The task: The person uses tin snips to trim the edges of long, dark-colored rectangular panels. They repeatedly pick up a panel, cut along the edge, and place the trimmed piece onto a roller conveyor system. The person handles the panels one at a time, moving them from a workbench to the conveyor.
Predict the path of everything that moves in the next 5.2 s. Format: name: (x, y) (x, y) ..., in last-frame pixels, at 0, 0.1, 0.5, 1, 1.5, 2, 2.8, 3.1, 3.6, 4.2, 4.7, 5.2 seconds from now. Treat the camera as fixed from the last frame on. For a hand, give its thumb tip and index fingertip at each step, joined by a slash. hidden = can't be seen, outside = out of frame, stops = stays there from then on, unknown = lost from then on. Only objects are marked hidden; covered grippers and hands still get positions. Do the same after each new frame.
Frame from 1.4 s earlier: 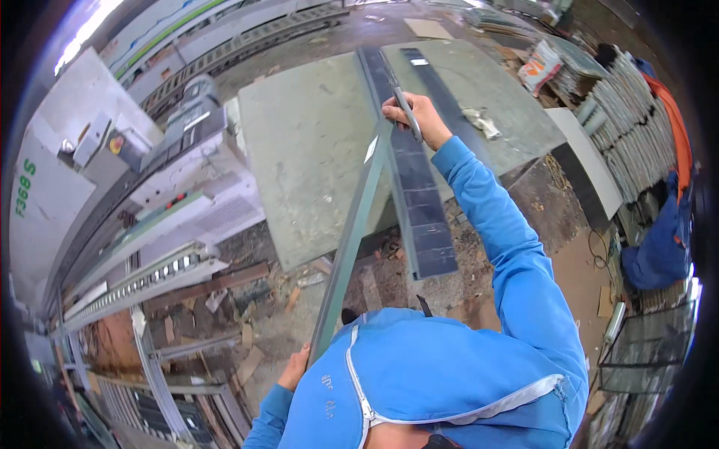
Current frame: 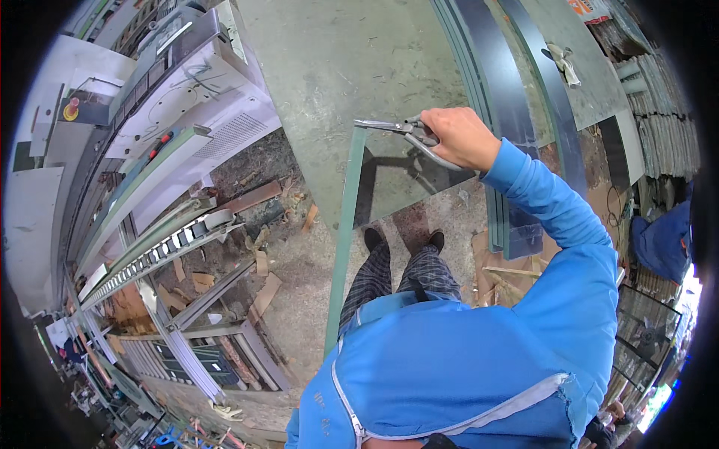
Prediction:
metal tin snips: (407, 130) (407, 128) (410, 128) (427, 98) (427, 119) (423, 122) (439, 97) (430, 238) (569, 266) (571, 162) (564, 138) (533, 128)
long narrow dark panel: (343, 247) (342, 248) (341, 247) (321, 268) (331, 261) (328, 258) (319, 268) (301, 394) (426, 197) (524, 76) (500, 65) (491, 58)
left hand: (331, 368)/(336, 372) (331, 369)/(335, 372) (327, 374)/(327, 373) (305, 402)/(286, 396) (306, 399)/(290, 400) (304, 395)/(289, 397) (288, 396)/(276, 399) (257, 426)/(246, 433) (361, 133)/(342, 84) (509, 24)/(487, 10) (507, 82)/(470, 51) (495, 75)/(466, 46)
right hand: (427, 141)/(435, 128) (429, 138)/(436, 126) (434, 134)/(440, 125) (448, 113)/(457, 102) (448, 130)/(457, 119) (448, 134)/(454, 125) (461, 120)/(461, 110) (457, 218)/(457, 191) (551, 273)/(571, 266) (555, 157)/(552, 166) (551, 130)/(546, 134) (521, 127)/(525, 125)

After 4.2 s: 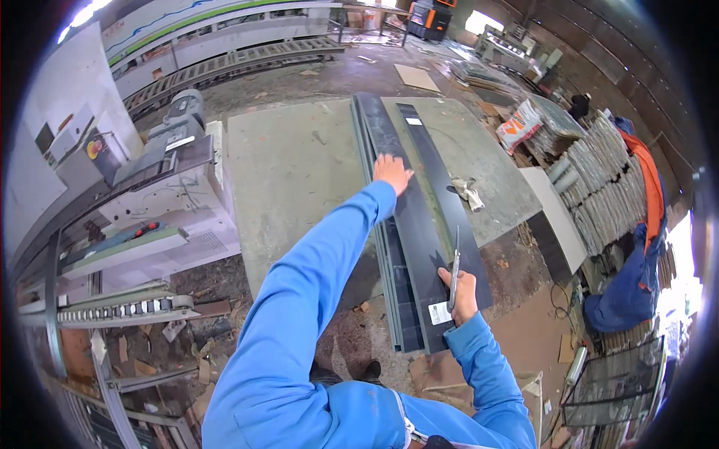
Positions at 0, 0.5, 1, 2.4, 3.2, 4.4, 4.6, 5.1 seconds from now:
metal tin snips: (455, 269) (454, 253) (428, 252) (323, 268) (324, 269) (306, 207) (323, 213) (327, 210)
long narrow dark panel: (410, 213) (394, 210) (392, 205) (394, 198) stops
dark panel with green groove: (53, 303) (53, 303) (53, 303) (110, 283) (144, 274) (259, 338) (259, 338) (223, 327)
left hand: (408, 172)/(393, 163) (406, 220)/(378, 200) (399, 217)/(377, 196) (82, 265)/(85, 278) (120, 248)/(124, 267) (238, 396)/(252, 413) (233, 399)/(246, 414) (197, 394)/(180, 398)
right hand: (439, 269)/(439, 277) (440, 250)/(439, 254) (417, 254)/(422, 252) (318, 281)/(334, 269) (318, 284)/(337, 275) (299, 223)/(312, 223) (317, 229)/(333, 222) (337, 225)/(349, 213)

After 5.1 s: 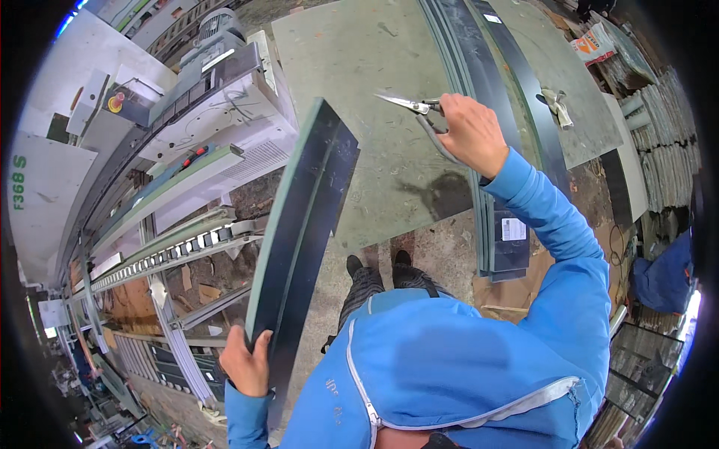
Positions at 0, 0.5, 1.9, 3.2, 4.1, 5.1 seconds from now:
metal tin snips: (422, 109) (403, 124) (417, 148) (439, 178) (313, 382) (195, 384)
dark panel with green groove: (294, 247) (312, 251) (310, 248) (293, 267) (299, 408) (197, 385)
left hand: (267, 333)/(248, 340) (284, 345)/(271, 351) (254, 333)/(241, 335) (247, 335)/(234, 336) (285, 409)/(278, 403) (218, 406)/(225, 403)
right hand: (435, 127)/(450, 114) (417, 141)/(431, 127) (436, 168)/(449, 156) (448, 187)/(455, 182) (313, 393)/(318, 375) (198, 390)/(203, 384)

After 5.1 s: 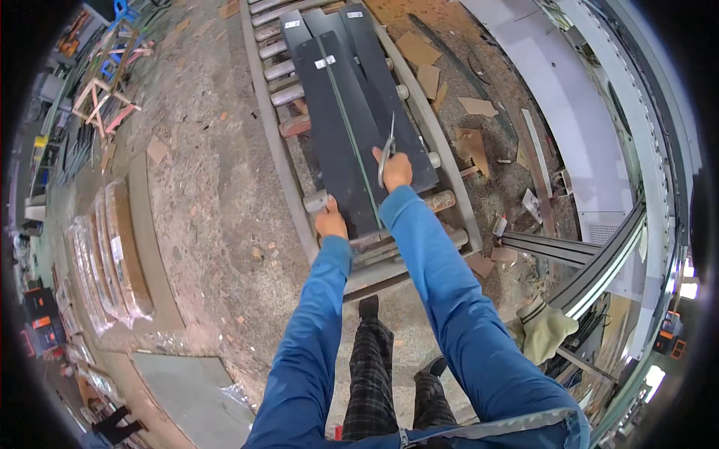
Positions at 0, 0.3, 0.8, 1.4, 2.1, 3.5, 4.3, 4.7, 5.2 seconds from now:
metal tin snips: (389, 146) (434, 232) (443, 371) (502, 418) (589, 426) (621, 410) (619, 409) (618, 412) (623, 408)
dark panel with green groove: (343, 129) (346, 109) (356, 105) (393, 99) stops
wide dark panel with label: hidden hidden hidden hidden (665, 308) (623, 414) (618, 410) (624, 420) hidden
left hand: (331, 202)/(334, 214) (331, 145)/(334, 160) (345, 166)/(340, 171) (682, 251)/(675, 249) (663, 259)/(653, 250) (597, 408)/(584, 410) (591, 407)/(576, 413) (601, 415)/(592, 414) (615, 426)/(621, 424)
right hand: (378, 157)/(390, 167) (420, 225)/(427, 222) (436, 376)/(442, 371) (499, 416)/(494, 420) (593, 420)/(591, 422) (618, 415)/(617, 417) stops

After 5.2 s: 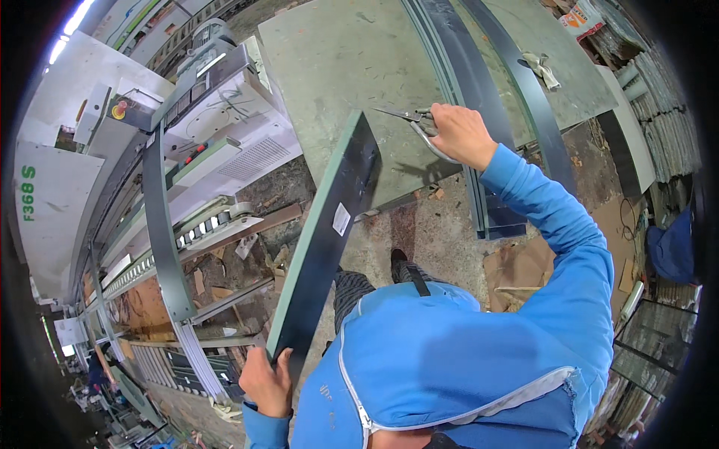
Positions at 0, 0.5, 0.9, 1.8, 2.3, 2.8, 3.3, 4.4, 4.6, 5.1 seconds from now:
metal tin snips: (416, 118) (412, 126) (409, 131) (352, 273) (360, 305) (462, 271) (463, 204) (368, 123) (391, 100) (375, 78)
wide dark panel with label: (320, 247) (329, 244) (329, 242) (293, 400) (220, 400) (339, 204) (394, 137) (404, 66) stops
wide dark panel with label: (160, 230) (160, 230) (160, 230) (160, 230) (160, 230) (160, 230) (183, 148) (277, 190) (305, 205) (335, 214)
left hand: (288, 353)/(268, 360) (293, 354)/(279, 360) (294, 354)/(280, 360) (326, 389)/(311, 392) (239, 378)/(221, 370) (358, 153)/(351, 124) (186, 150)/(177, 154) (237, 220)/(256, 232) (263, 250)/(281, 261) (298, 271)/(314, 282)
right hand: (428, 131)/(444, 121) (426, 138)/(439, 128) (426, 141)/(438, 134) (368, 280)/(350, 260) (354, 323)/(366, 302) (436, 263)/(444, 269) (443, 201)/(454, 215) (371, 131)/(378, 121) (386, 109)/(398, 105) (361, 92)/(372, 103)

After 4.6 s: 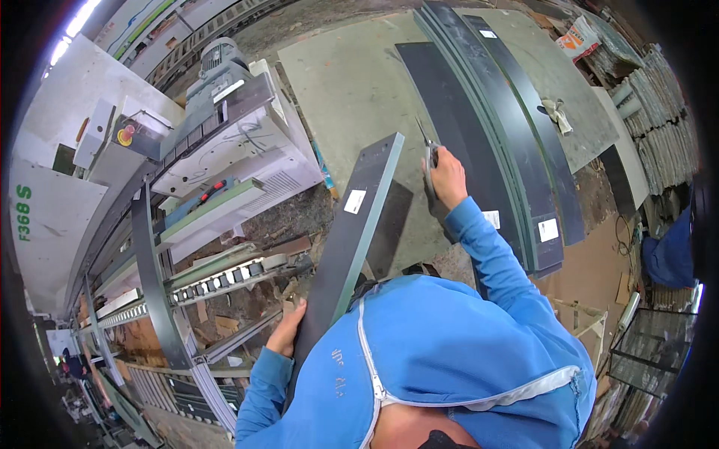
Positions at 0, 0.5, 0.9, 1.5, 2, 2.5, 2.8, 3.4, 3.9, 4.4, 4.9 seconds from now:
metal tin snips: (430, 152) (426, 135) (437, 150) (436, 162) (443, 139) (431, 158) (434, 162) (438, 166) (444, 168) (484, 255) (526, 258)
wide dark panel with label: (339, 253) (368, 260) (371, 261) (371, 257) (338, 280) (347, 276) (350, 275) (350, 272) (350, 270) (358, 253) (471, 180)
left hand: (302, 300)/(317, 309) (342, 323)/(353, 329) (351, 330)/(358, 336) (353, 333)/(358, 338) (322, 355)/(304, 353) (331, 359)/(319, 362) (334, 359)/(322, 365) (336, 359)/(324, 367) (333, 357)/(320, 360) (327, 273)/(324, 249) (454, 138)/(452, 115)
right hand: (426, 161)/(436, 157) (413, 150)/(420, 159) (437, 164)/(445, 154) (450, 172)/(456, 163) (453, 151)/(465, 144) (445, 170)/(454, 158) (448, 174)/(458, 164) (450, 179)/(462, 168) (463, 180)/(469, 173) (482, 269)/(492, 246) (511, 256)/(511, 268)

